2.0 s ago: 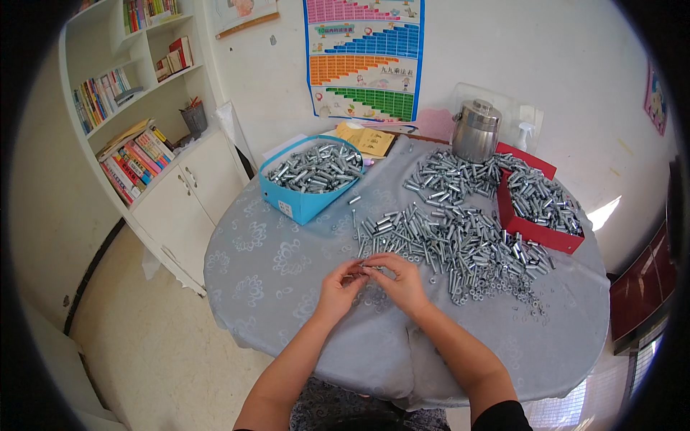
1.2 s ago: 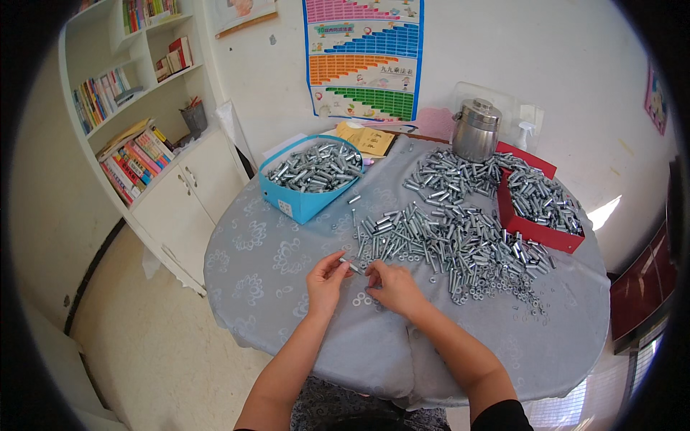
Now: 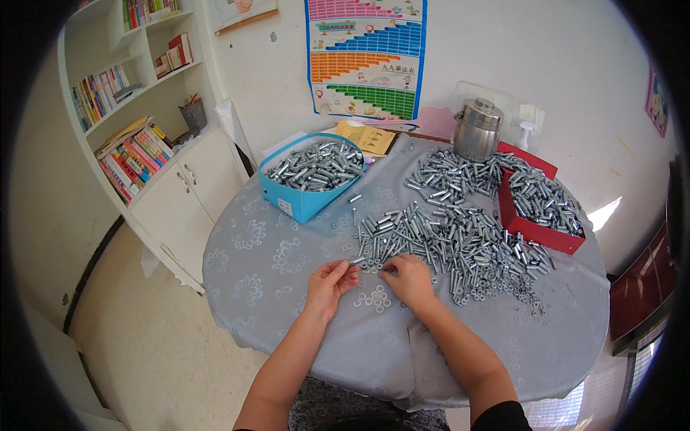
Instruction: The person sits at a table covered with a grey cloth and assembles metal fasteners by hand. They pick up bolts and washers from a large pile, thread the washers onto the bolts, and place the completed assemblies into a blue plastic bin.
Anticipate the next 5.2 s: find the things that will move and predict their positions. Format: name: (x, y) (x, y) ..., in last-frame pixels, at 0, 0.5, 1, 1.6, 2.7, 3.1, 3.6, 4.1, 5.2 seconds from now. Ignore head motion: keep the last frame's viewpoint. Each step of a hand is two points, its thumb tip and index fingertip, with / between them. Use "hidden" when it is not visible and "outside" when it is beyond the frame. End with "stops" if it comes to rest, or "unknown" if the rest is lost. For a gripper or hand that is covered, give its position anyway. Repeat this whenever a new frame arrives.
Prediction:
silver expansion bolt: (357, 261) (361, 265) (358, 265) (358, 265) (355, 263) (356, 262) (332, 241) hidden hidden
left hand: (344, 263)/(348, 263) (347, 266)/(351, 266) (346, 265)/(350, 266) (345, 265)/(349, 267) (342, 263)/(346, 266) (342, 263)/(344, 265) (324, 248)/(323, 247) (320, 196)/(320, 189) (366, 235)/(372, 229)
right hand: (385, 273)/(390, 269) (380, 260)/(379, 257) (382, 272)/(384, 263) (378, 264)/(373, 254) (386, 252)/(375, 264) (382, 254)/(373, 267) (425, 256)/(426, 250) (425, 257)/(425, 253) (406, 248)/(407, 240)

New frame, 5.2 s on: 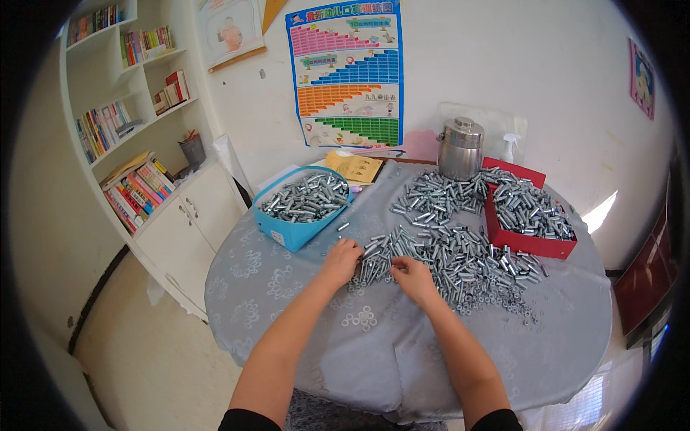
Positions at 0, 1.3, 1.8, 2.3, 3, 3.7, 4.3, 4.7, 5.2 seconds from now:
left hand: (356, 261)/(360, 254) (336, 287)/(331, 275) (330, 291)/(330, 281) (330, 291)/(334, 289) unknown
right hand: (393, 270)/(393, 263) (370, 309)/(370, 302) (368, 307)/(370, 301) (359, 292)/(357, 288) (360, 298)/(361, 291) (363, 282)/(362, 280) (358, 295)/(354, 288) (364, 301)/(364, 293) (358, 289)/(356, 281)

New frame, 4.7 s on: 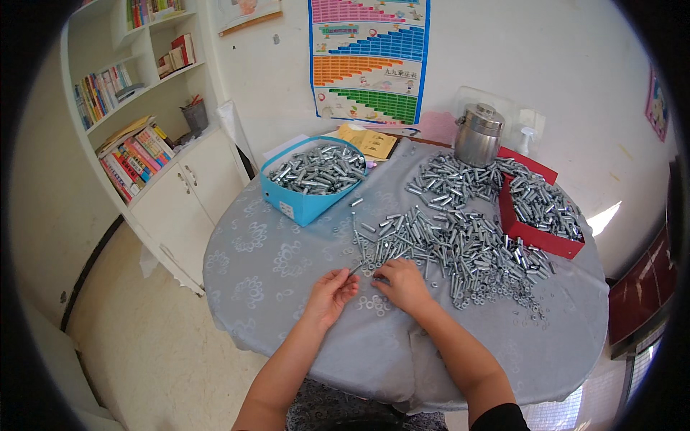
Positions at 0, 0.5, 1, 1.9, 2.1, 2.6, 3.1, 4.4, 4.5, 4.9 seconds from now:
silver expansion bolt: (357, 268) (362, 273) (363, 273) (346, 267) (344, 263) hidden hidden hidden hidden hidden
silver expansion bolt: hidden hidden hidden hidden hidden hidden hidden (378, 264) (372, 263) (346, 265)
small metal nut: hidden (371, 265) (379, 266) (354, 263) (351, 259) hidden hidden hidden hidden hidden
left hand: (342, 271)/(346, 272) (348, 274)/(351, 277) (349, 274)/(351, 276) (335, 269)/(336, 271) (332, 267)/(332, 268) (303, 188)/(300, 184) (360, 232)/(367, 226) (379, 274)/(379, 264) (367, 269)/(367, 258) (344, 266)/(341, 253)
right hand: (378, 283)/(378, 275) (376, 271)/(374, 262) (385, 255)/(378, 271) (381, 266)/(377, 276) (418, 251)/(418, 248) (435, 249)/(432, 247) (436, 249)/(435, 244) (388, 259)/(387, 253) (384, 266)/(384, 259) (380, 302)/(384, 293)

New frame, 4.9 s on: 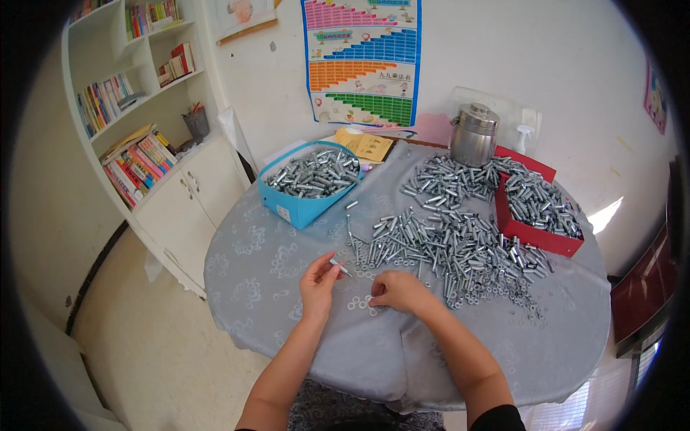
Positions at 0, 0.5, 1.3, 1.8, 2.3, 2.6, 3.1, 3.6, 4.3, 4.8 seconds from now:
silver expansion bolt: (340, 266) (351, 273) (356, 271) (359, 275) (359, 277) (358, 276) (356, 274) (354, 272) (359, 274) (352, 271)
left hand: (337, 267)/(334, 254) (338, 271)/(340, 269) (342, 274)/(347, 274) (345, 276)/(349, 277) (348, 278)/(353, 279) (346, 276)/(352, 279) (343, 275)/(348, 277) (341, 274)/(347, 275) (346, 277)/(349, 277) (340, 273)/(342, 274)
right hand: (373, 302)/(378, 293) (368, 275)/(370, 271) (404, 285)/(405, 278) (381, 268)/(381, 265) (377, 266)/(376, 267) (406, 246)/(404, 246) (397, 273)/(402, 264) (383, 269)/(383, 260) (375, 263)/(377, 274) (374, 263)/(371, 275)

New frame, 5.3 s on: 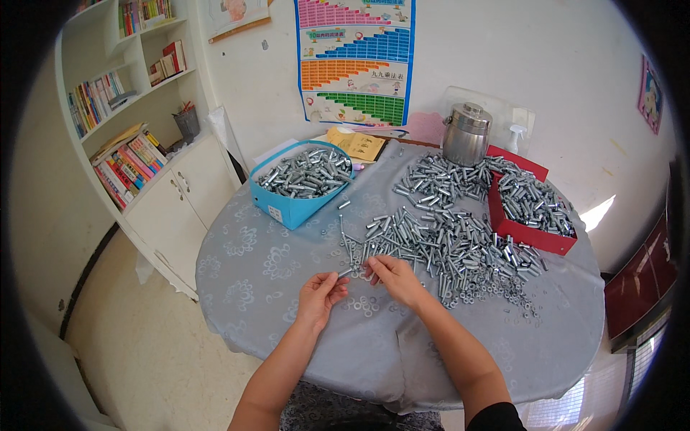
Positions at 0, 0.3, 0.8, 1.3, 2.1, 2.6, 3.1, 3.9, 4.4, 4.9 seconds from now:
silver expansion bolt: (346, 272) (339, 270) (311, 225) hidden hidden hidden hidden hidden hidden hidden
silver expansion bolt: hidden hidden hidden hidden hidden (359, 266) (344, 269) (354, 275) (353, 275) (347, 272)
left hand: (333, 274)/(335, 275) (328, 273)/(329, 272) (302, 229)/(301, 229) (339, 233)/(338, 229) (368, 238)/(365, 235) (352, 270)/(353, 264) (335, 275)/(336, 269) (343, 279)/(346, 277) (340, 281)/(345, 279) (334, 278)/(339, 276)
right hand: (371, 260)/(365, 274) (373, 265)/(373, 273) (425, 253)/(425, 248) (423, 252)/(426, 248) (416, 253)/(419, 247) (374, 263)/(373, 260) (368, 305)/(368, 296) (368, 267)/(367, 264) (368, 264)/(361, 267) (365, 268)/(364, 257)

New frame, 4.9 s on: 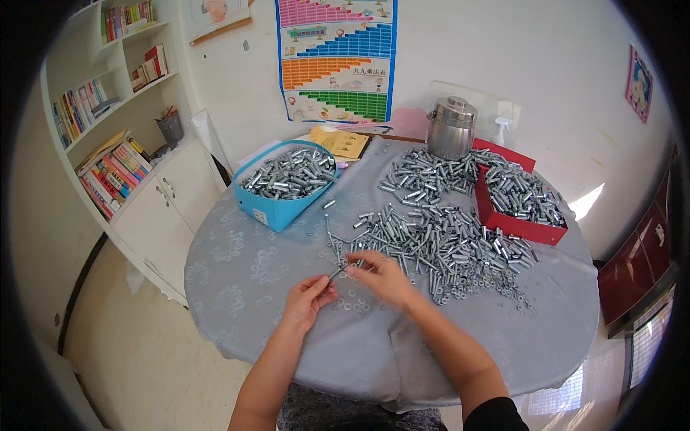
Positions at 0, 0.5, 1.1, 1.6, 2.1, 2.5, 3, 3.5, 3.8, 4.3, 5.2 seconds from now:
right hand: (354, 268)/(353, 257) (371, 267)/(365, 256) (379, 262)/(382, 258) (373, 270)/(373, 265) (358, 267)/(357, 263) (354, 270)/(351, 265) (364, 276)/(363, 268) (364, 279)/(364, 273) (362, 274)/(363, 267) (357, 272)/(357, 271) (366, 257)/(364, 273)

